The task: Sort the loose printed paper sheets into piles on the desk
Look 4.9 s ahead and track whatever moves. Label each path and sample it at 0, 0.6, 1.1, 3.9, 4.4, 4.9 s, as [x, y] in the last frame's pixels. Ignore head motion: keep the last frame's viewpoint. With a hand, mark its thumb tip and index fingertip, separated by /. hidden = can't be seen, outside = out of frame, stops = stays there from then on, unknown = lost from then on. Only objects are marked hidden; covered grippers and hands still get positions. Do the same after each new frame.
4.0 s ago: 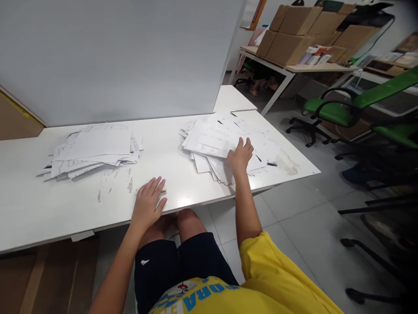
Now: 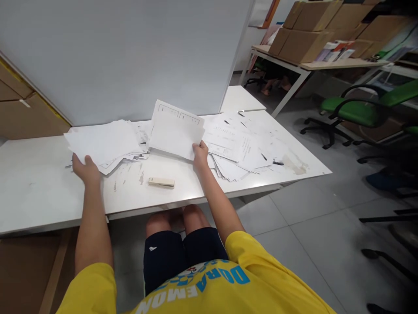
white paper set with printed tables: [176, 131] [167, 148] [169, 149] [237, 137] stops
blank-faced white paper set: hidden [104, 152] [104, 152] [109, 150] [114, 153] [152, 143]
right hand: [194, 145]/[194, 141] [192, 149]/[193, 145] [191, 153]/[192, 147] [262, 179]/[289, 174] [253, 189]/[269, 179] [204, 165]/[199, 156]

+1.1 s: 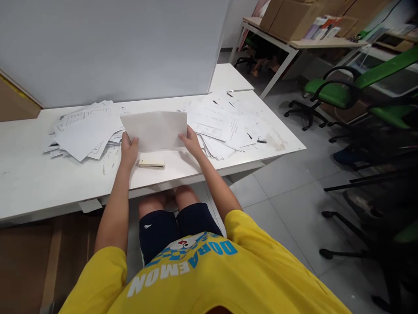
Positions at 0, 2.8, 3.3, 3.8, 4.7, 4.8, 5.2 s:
white paper set with printed tables: [155, 131] [223, 118] stops
blank-faced white paper set: [86, 135] [89, 134] [95, 136] [136, 121] [181, 136] [181, 127] [171, 108]
left hand: [138, 137]/[135, 131] [108, 152]/[98, 136] [96, 158]/[97, 147] [128, 143]/[128, 143] [165, 134]/[158, 126] [167, 129]/[157, 119] [146, 113]/[137, 102]
right hand: [179, 135]/[179, 129] [244, 158]/[267, 151] [237, 167]/[251, 157] [190, 145]/[186, 137] [195, 140]/[195, 134] [196, 134]/[196, 127] [203, 141]/[199, 138]

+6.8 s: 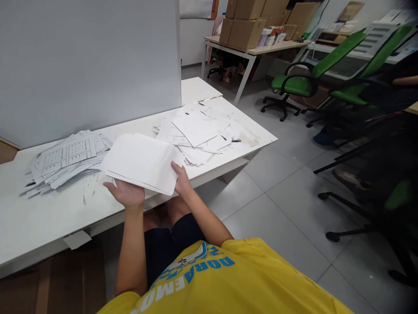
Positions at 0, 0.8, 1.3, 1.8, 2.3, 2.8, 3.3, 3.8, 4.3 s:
blank-faced white paper set: [142, 163] [171, 158] [175, 166] [175, 175] [168, 183] [190, 137] [189, 128] stops
white paper set with grid print: [64, 155] [64, 155] [64, 155] [64, 155] [64, 155] [64, 155] [64, 155] [55, 152] [56, 149]
cream stapler: [133, 187] [133, 187] [133, 187] [141, 180] [135, 183] [127, 186] stops
left hand: [100, 180]/[116, 149] [156, 166]/[147, 155] [145, 163]/[137, 153] [142, 170]/[144, 166] [145, 175]/[143, 164] [133, 169]/[134, 162] [89, 163]/[78, 159] [79, 165]/[74, 157] [78, 163]/[75, 160]
right hand: [171, 162]/[170, 158] [189, 152]/[190, 148] [195, 161]/[193, 161] [192, 169]/[191, 168] [184, 175]/[184, 175] [209, 143]/[208, 142] [210, 138]/[222, 129] [214, 145]/[216, 139] [214, 144]/[216, 140]

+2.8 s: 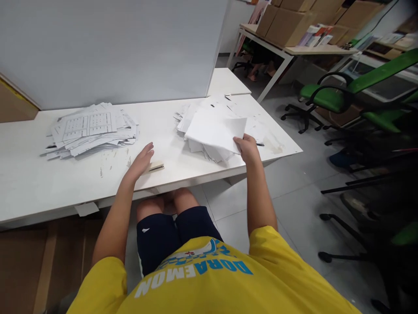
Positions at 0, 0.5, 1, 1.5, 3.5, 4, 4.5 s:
blank-faced white paper set: [216, 129] [217, 119] stops
white paper set with grid print: [87, 125] [87, 125] [83, 121] [85, 119] [100, 110] [154, 131] [207, 146]
left hand: [152, 151]/[152, 144] [106, 136]/[96, 130] [96, 136]/[91, 127] [96, 134]/[93, 131] [100, 116]/[93, 111] [133, 133]/[133, 127] [162, 157]/[157, 142]
right hand: [233, 139]/[231, 138] [233, 135]/[247, 128] [235, 143]/[238, 137] [235, 142]/[238, 137] [222, 144]/[217, 141] [189, 159]/[179, 147] [218, 152]/[217, 151]

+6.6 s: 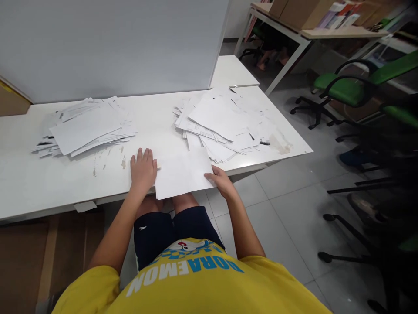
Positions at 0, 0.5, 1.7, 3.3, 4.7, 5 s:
white paper set with grid print: [184, 173] [220, 132] [215, 127] stops
bunch of text-printed sheets: [87, 127] [87, 127] [76, 125] [36, 153] [57, 116] [124, 98]
few text-printed sheets: hidden hidden hidden hidden [148, 223] [159, 213]
cream stapler: [157, 166] [143, 172] stops
left hand: [155, 160]/[152, 150] [141, 159]/[138, 149] [83, 135]/[89, 129] unknown
right hand: [205, 174]/[201, 168] [236, 147]/[236, 142] [243, 172]/[243, 167] [114, 129]/[123, 118] [104, 106]/[111, 104] [153, 99]/[148, 98]

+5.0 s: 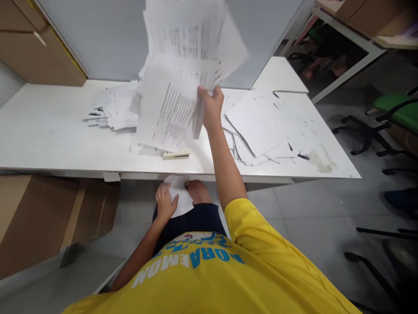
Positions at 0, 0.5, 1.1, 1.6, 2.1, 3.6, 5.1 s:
bunch of text-printed sheets: [183, 74] [218, 83] [176, 46] [159, 91] [156, 96] [161, 104] [159, 78]
few text-printed sheets: [179, 195] [179, 199] [133, 124] [135, 103] hidden hidden hidden
left hand: [176, 193]/[170, 183] [170, 196]/[165, 188] [130, 115]/[126, 109] [137, 111]/[124, 106] [139, 112]/[131, 109] [144, 82]/[141, 83] [150, 83]/[142, 74]
right hand: [202, 82]/[194, 82] [238, 99]/[227, 92] [200, 70]/[196, 67] [179, 100]/[178, 102] [175, 98]/[173, 101] [173, 85]/[178, 75] [184, 99]/[183, 100]

